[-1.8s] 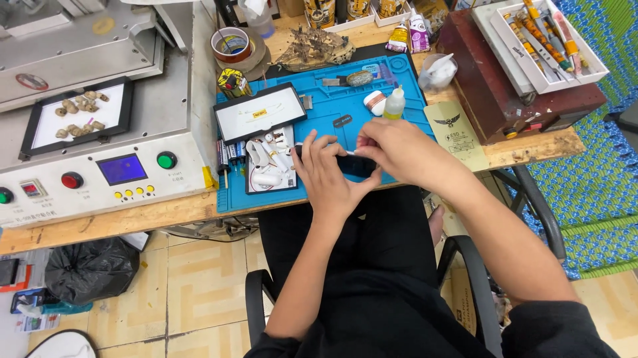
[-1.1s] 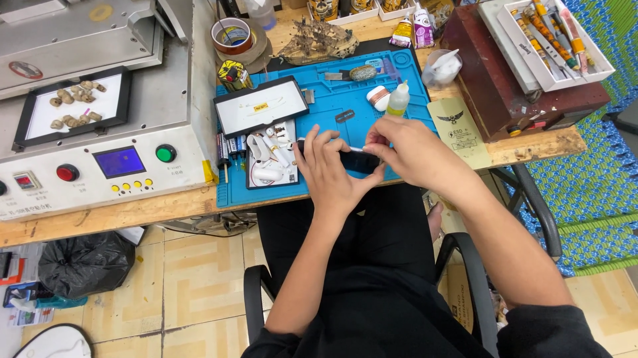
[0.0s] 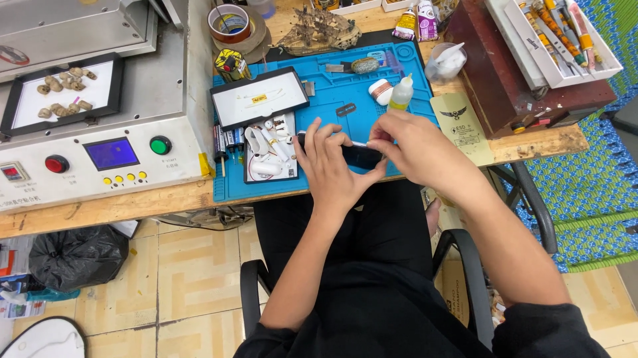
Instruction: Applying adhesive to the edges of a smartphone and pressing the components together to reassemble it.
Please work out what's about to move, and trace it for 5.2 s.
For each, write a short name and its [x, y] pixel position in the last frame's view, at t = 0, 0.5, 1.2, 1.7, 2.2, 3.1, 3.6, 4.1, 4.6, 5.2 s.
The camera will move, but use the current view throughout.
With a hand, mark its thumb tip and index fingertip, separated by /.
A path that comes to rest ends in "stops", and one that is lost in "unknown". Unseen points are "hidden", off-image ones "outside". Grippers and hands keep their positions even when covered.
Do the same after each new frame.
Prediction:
right hand: [373, 141]/[376, 141] [374, 142]/[377, 141] [374, 143]/[377, 141] [376, 143]/[378, 140] [376, 144]/[378, 141] [377, 143]/[379, 136] [382, 267]/[377, 244] outside/[404, 326] [483, 354]/[441, 341] [395, 104]/[429, 79]

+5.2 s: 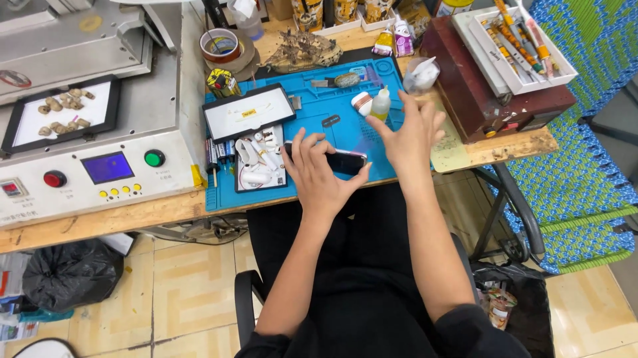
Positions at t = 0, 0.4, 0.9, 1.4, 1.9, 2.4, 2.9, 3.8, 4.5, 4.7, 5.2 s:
small squeeze bottle with yellow label: [380, 106] [402, 143] [380, 201] [377, 199] [376, 198] [398, 121] [378, 108] stops
right hand: [371, 118]/[402, 95] [382, 150]/[405, 132] [384, 188]/[364, 181] [378, 185]/[363, 182] [377, 181]/[363, 181] [391, 125]/[404, 106] [377, 134]/[377, 128] [349, 153]/[351, 150] [353, 154]/[358, 151] stops

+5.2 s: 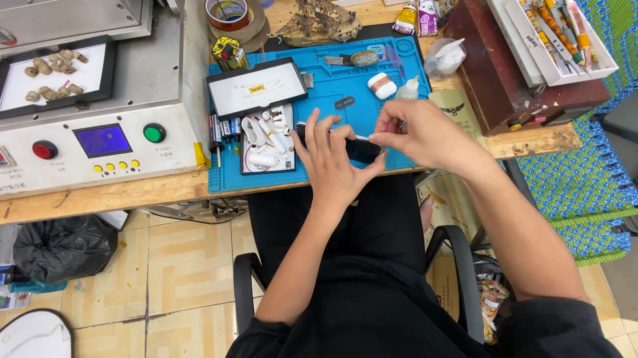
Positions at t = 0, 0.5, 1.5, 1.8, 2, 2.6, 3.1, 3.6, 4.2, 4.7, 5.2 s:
right hand: [375, 139]/[381, 138] [369, 139]/[375, 135] [375, 142]/[383, 140] [376, 140]/[382, 139] [379, 136]/[382, 137] [377, 137]/[376, 138] [380, 135]/[383, 138] [381, 135]/[382, 140] [388, 141]/[392, 148] [390, 156]/[386, 154] [386, 157]/[389, 148]

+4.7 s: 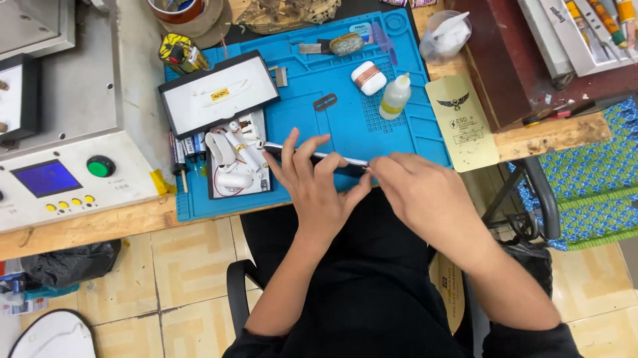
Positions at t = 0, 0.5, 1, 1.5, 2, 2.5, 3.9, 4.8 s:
small squeeze bottle with yellow label: [395, 97] [395, 97] [395, 97] [395, 97] [395, 97] [444, 136] [417, 200] [387, 106]
left hand: [368, 167]/[341, 165] [371, 165]/[343, 161] [369, 165]/[344, 157] [376, 169]/[346, 153] [372, 178]/[349, 149] [372, 179]/[346, 152] [369, 179]/[344, 167] [369, 177]/[343, 167]
right hand: [378, 174]/[373, 170] [375, 172]/[377, 163] [374, 173]/[375, 165] [376, 167]/[387, 178] [402, 112]/[424, 81] [420, 143]/[443, 118] [408, 190]/[400, 174] [385, 169]/[386, 160]

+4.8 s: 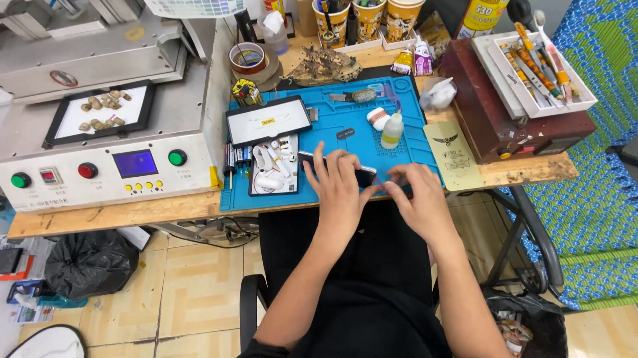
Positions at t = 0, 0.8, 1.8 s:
right hand: [390, 177]/[391, 172] [381, 173]/[380, 180] [407, 164]/[411, 146]

